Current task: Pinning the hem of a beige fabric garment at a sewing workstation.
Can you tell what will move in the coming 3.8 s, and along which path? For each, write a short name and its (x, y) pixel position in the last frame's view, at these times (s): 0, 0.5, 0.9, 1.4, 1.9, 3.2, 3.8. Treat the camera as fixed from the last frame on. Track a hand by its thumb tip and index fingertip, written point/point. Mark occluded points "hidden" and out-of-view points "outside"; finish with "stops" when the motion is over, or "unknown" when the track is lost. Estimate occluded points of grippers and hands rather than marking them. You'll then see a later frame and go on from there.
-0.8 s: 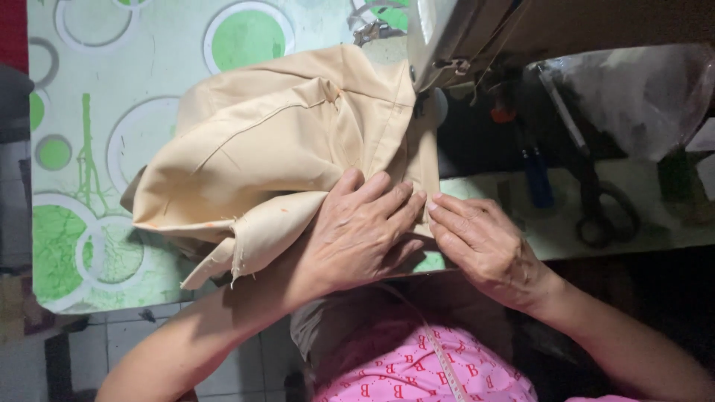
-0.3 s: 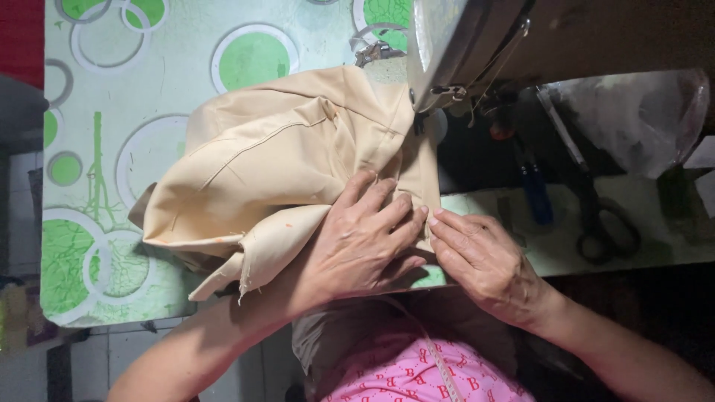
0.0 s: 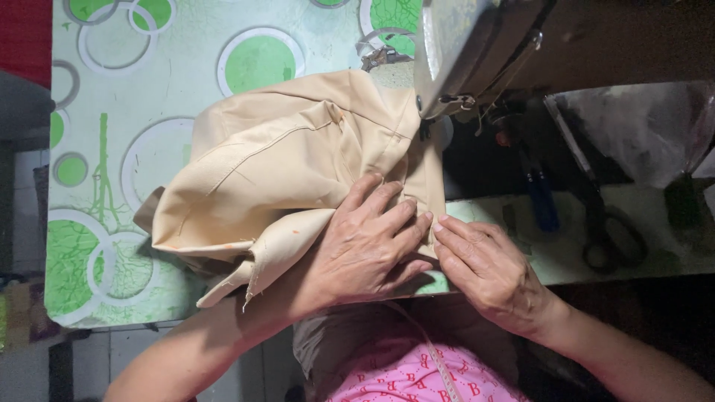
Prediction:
beige fabric garment: (307, 174) (303, 163) (301, 145) (297, 124) (294, 118) (294, 103) (290, 94)
left hand: (438, 267)/(429, 215) (437, 252)/(427, 204) (434, 233)/(427, 188) (430, 207)/(421, 164) (420, 182)/(405, 178) (419, 183)/(410, 158) (417, 168)/(409, 147)
right hand: (443, 259)/(436, 247) (443, 248)/(435, 235) (442, 232)/(432, 214) (436, 200)/(431, 187) (434, 196)/(432, 185) (436, 183)/(429, 165) (438, 162)/(426, 162)

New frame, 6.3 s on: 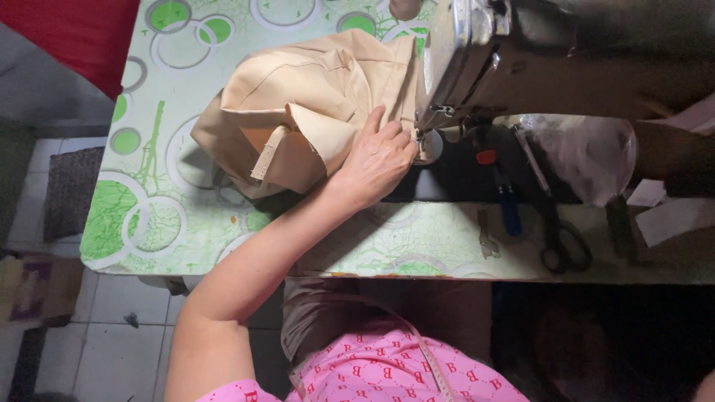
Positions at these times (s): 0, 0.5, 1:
beige fabric garment: (313, 103) (290, 124) (259, 192)
left hand: (404, 149)/(410, 145) (376, 178)/(373, 181) (361, 270)/(354, 265)

